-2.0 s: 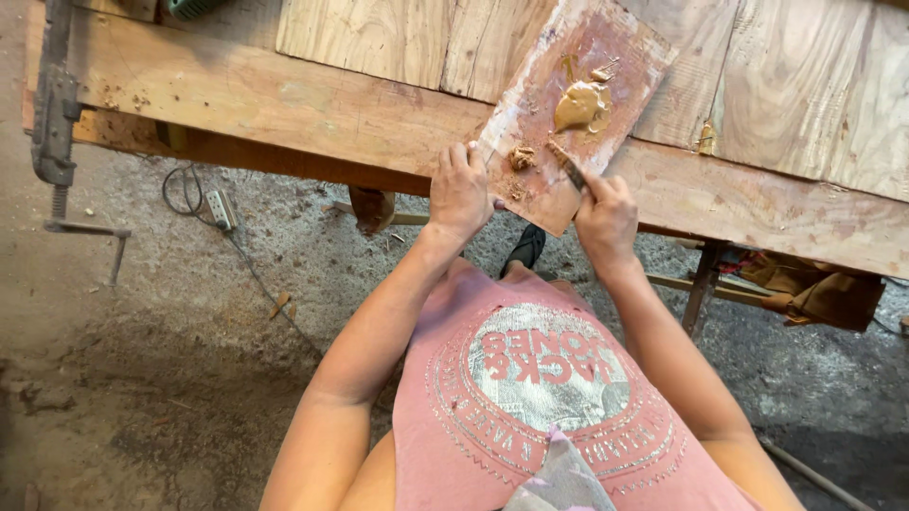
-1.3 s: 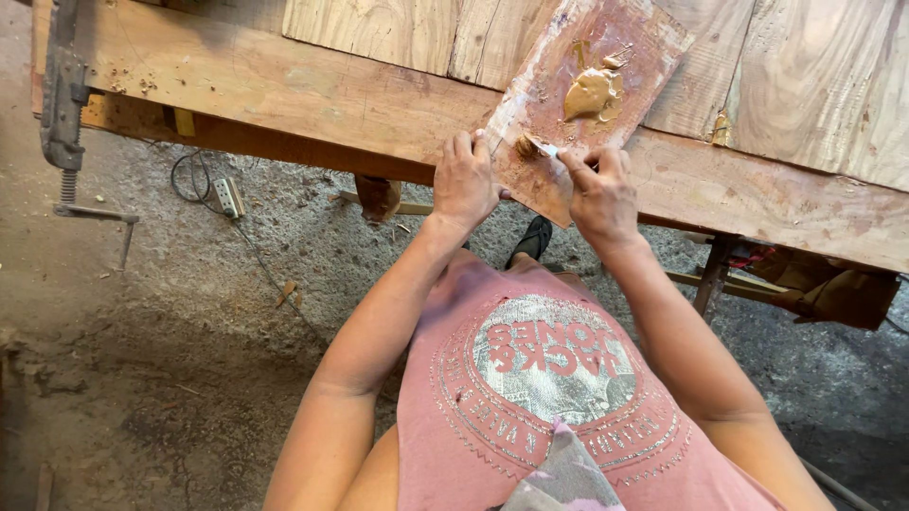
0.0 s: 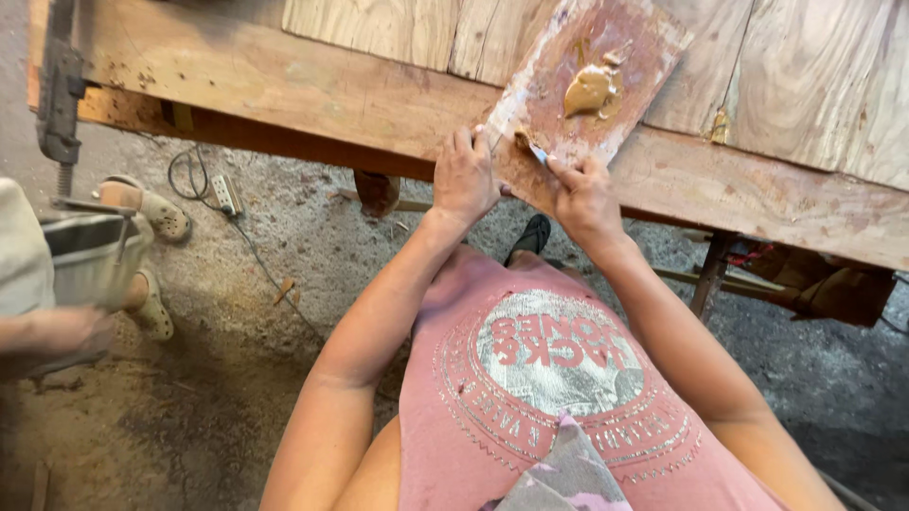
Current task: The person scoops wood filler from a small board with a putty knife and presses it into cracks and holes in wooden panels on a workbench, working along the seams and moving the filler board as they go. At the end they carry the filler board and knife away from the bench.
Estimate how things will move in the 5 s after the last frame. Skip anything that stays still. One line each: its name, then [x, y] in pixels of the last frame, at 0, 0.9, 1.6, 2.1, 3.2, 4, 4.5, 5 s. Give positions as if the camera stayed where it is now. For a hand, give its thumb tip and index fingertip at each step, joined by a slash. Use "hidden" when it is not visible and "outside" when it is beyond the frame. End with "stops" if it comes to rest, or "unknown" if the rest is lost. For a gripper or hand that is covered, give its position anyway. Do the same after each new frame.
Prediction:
putty knife: [543, 156] [565, 156] [543, 153] [572, 143] [549, 159] [564, 161] [568, 180] [552, 154]
left hand: [507, 184]/[480, 126] [504, 176]/[483, 128] [506, 182]/[480, 137] [510, 182]/[485, 132] [508, 183]/[484, 135] [509, 182]/[484, 133] [493, 164]/[485, 136] [503, 174]/[487, 136]
right hand: [559, 180]/[549, 160] [578, 179]/[565, 164] [567, 175]/[558, 161] [580, 159]/[569, 147] [574, 166]/[559, 150] [580, 190]/[573, 173] [585, 186]/[573, 171] [568, 181]/[561, 160]

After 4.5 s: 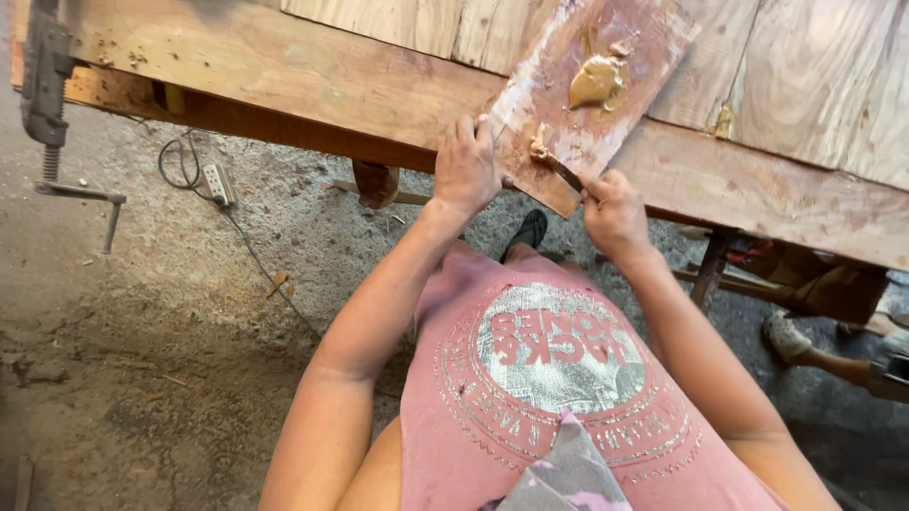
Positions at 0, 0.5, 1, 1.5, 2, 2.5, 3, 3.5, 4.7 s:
putty knife: [568, 176] [553, 149] [564, 181] [571, 157] [557, 166] [566, 153] [549, 157] [549, 172] [562, 152]
left hand: [493, 158]/[485, 130] [503, 168]/[488, 129] [490, 164]/[484, 126] [508, 176]/[488, 132] [506, 175]/[486, 125] [507, 176]/[483, 125] [509, 178]/[483, 121] [512, 178]/[486, 119] [505, 172]/[488, 125]
right hand: [586, 182]/[573, 167] [569, 177]/[562, 155] [591, 201]/[575, 184] [581, 182]/[572, 161] [574, 185]/[562, 166] [575, 181]/[568, 161] [571, 180]/[561, 163] [568, 186]/[554, 169] [568, 174]/[568, 147]

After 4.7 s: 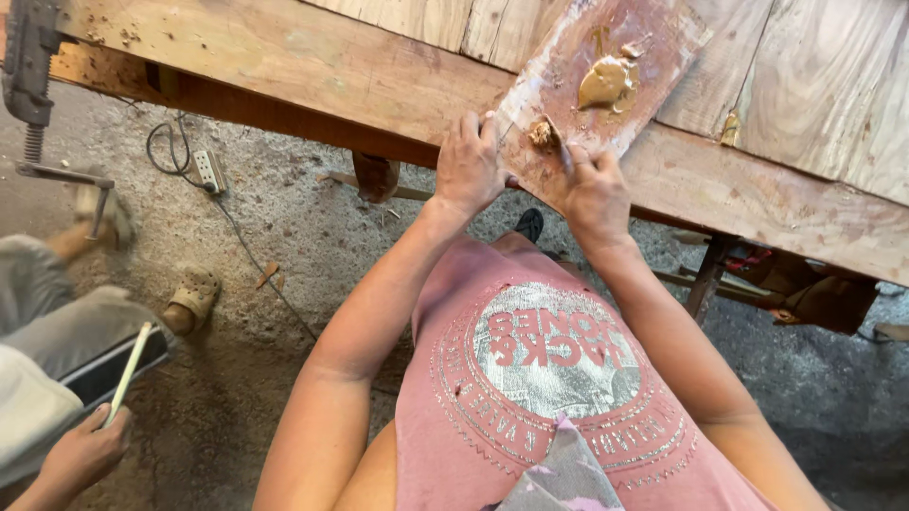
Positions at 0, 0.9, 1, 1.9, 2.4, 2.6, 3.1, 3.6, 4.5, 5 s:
wooden filler board: [598, 92] [598, 92] [598, 92] [541, 97] [553, 99] [544, 100] [549, 100] [552, 96] [556, 92] [562, 92]
putty knife: [565, 150] [550, 168] [549, 173] [722, 150] [709, 125] [702, 108] [716, 97] [700, 124] [694, 135] [685, 146]
left hand: [507, 168]/[491, 120] [509, 173]/[489, 123] [501, 164]/[487, 122] [437, 198]/[408, 127] [455, 202]/[403, 127] [442, 190]/[401, 134] [455, 209]/[400, 131] [460, 204]/[409, 121] [471, 200]/[425, 123] [481, 196]/[433, 121]
right hand: [570, 173]/[571, 146] [576, 195]/[553, 167] [570, 189]/[553, 168] [737, 172]/[736, 155] [741, 135]/[726, 127] [731, 107]/[715, 106] [741, 101]/[729, 98] [722, 140]/[711, 129] [701, 162]/[696, 147] [680, 175]/[686, 156]

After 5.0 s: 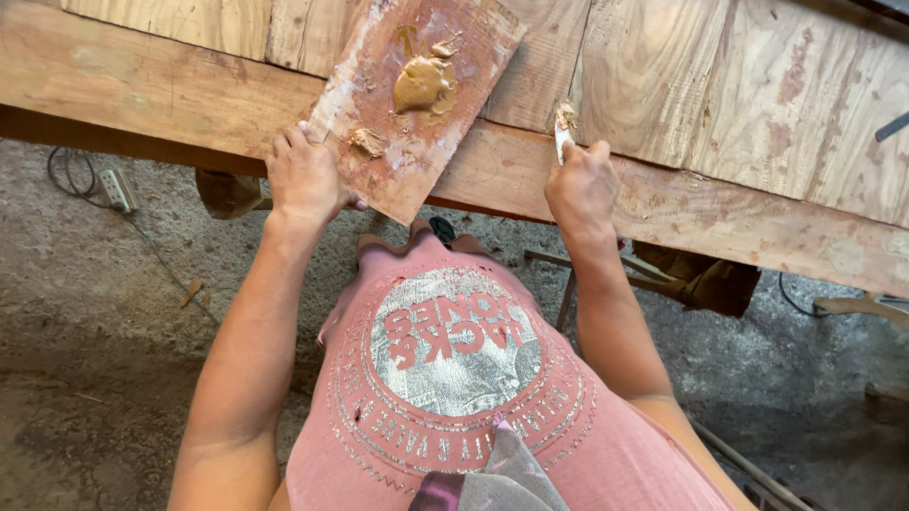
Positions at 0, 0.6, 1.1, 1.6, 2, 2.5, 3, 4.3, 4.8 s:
wooden filler board: [415, 95] [420, 95] [438, 84] [420, 93] [411, 93] [412, 97] stops
putty knife: [562, 141] [562, 158] [416, 150] [458, 169] [565, 153] [554, 168] [545, 166] [595, 114] [598, 103]
left hand: [366, 203]/[304, 131] [365, 192]/[326, 137] [384, 189]/[326, 116] [346, 146]/[324, 118] [360, 206]/[321, 135] [359, 210]/[324, 129] [359, 210]/[309, 157] [362, 212]/[299, 146] [354, 215]/[290, 140]
right hand: [560, 170]/[566, 150] [559, 182]/[567, 159] [442, 162]/[423, 148] [480, 184]/[472, 173] [565, 180]/[571, 155] [550, 195]/[559, 172] [547, 190]/[550, 169] [621, 122]/[604, 114] [626, 104]/[602, 99]

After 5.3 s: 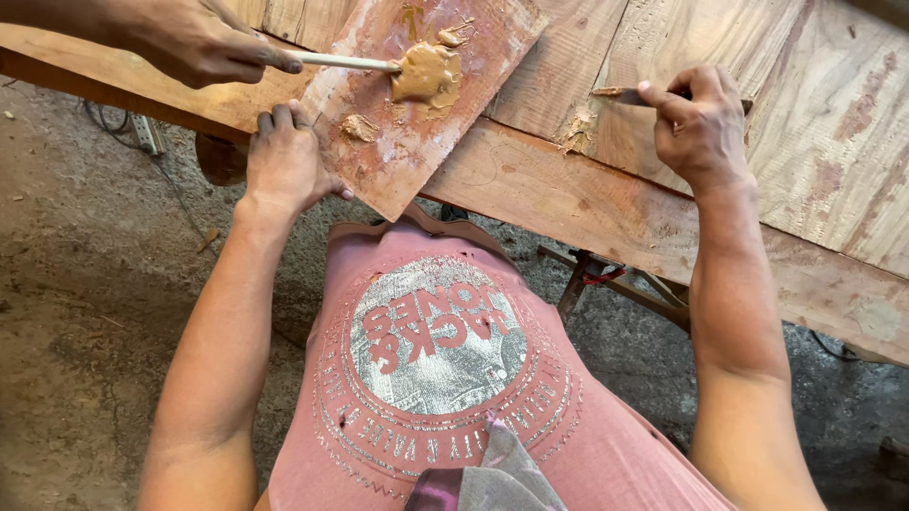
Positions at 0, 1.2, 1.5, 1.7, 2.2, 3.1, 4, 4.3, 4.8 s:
putty knife: [631, 97] [603, 145] [604, 166] [592, 151] [578, 174] [606, 164] [609, 161] [604, 163] [602, 156]
left hand: [351, 197]/[286, 103] [349, 194]/[285, 100] [355, 190]/[291, 96] [358, 188]/[298, 95] [366, 189]/[303, 94] [361, 190]/[302, 100] stops
right hand: [658, 109]/[643, 102] [615, 177]/[614, 154] [612, 202]/[615, 175] [597, 183]/[604, 157] [587, 199]/[585, 173] [608, 189]/[613, 172] [613, 189]/[622, 164] [607, 188]/[615, 166] [599, 187]/[601, 168]

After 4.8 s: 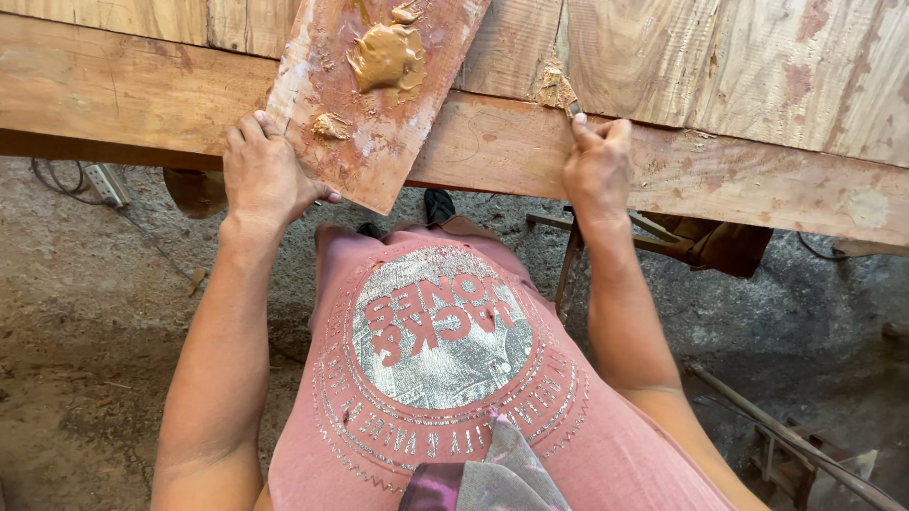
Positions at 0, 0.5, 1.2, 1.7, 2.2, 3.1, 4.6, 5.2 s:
wooden filler board: [379, 72] [385, 70] [385, 64] [386, 67] [383, 70] [384, 70] [356, 77] [1, 267]
putty knife: [574, 109] [567, 111] [579, 112] [568, 124] [586, 114] [607, 106] [478, 161] [477, 164]
left hand: [340, 199]/[258, 119] [346, 195]/[263, 111] [347, 193]/[263, 111] [345, 191]/[263, 107] [344, 199]/[260, 116] [342, 197]/[259, 115] [336, 192]/[338, 182] [92, 410]/[51, 390]
right hand: [577, 141]/[576, 122] [563, 146]/[570, 120] [585, 144]/[589, 110] [589, 147]/[583, 118] [596, 143]/[593, 118] [602, 135]/[613, 107] [498, 167]/[493, 160] [497, 169]/[491, 164]

